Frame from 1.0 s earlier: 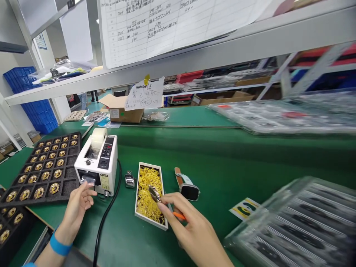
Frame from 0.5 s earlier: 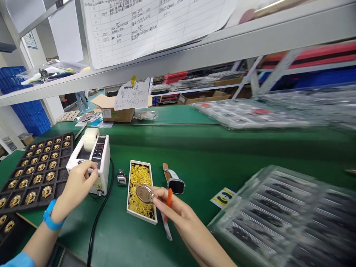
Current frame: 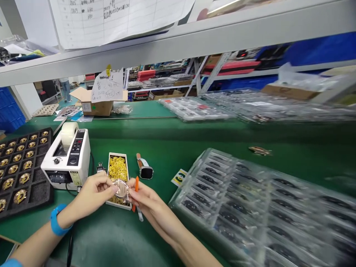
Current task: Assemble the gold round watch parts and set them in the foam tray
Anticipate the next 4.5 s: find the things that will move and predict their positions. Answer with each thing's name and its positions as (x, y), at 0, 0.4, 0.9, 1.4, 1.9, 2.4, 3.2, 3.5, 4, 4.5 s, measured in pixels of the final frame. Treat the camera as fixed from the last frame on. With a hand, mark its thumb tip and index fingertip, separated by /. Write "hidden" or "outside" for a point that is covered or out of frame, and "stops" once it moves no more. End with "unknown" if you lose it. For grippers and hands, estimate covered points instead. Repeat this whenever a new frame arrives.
rose-gold round watch case: (121, 189) (118, 190) (113, 191) (131, 147) (146, 148) (163, 151) stops
orange stick tool: (136, 190) (135, 191) (132, 190) (152, 142) (158, 147) (151, 177) (140, 189) (142, 191) (144, 214) (129, 212)
rose-gold round watch case: hidden hidden hidden hidden hidden (44, 139) (108, 179) (108, 180) (109, 180) (112, 185)
left hand: (118, 186)/(113, 196) (116, 188)/(111, 197) (119, 192)/(122, 187) (43, 152)/(51, 151) unknown
right hand: (127, 187)/(128, 194) (126, 188)/(128, 196) (126, 188)/(125, 193) (140, 148)/(140, 154) (144, 147)/(144, 150) (139, 174)/(134, 178) (138, 184)/(129, 188) (134, 188)/(128, 189) (132, 205)/(122, 204) (124, 207)/(112, 201)

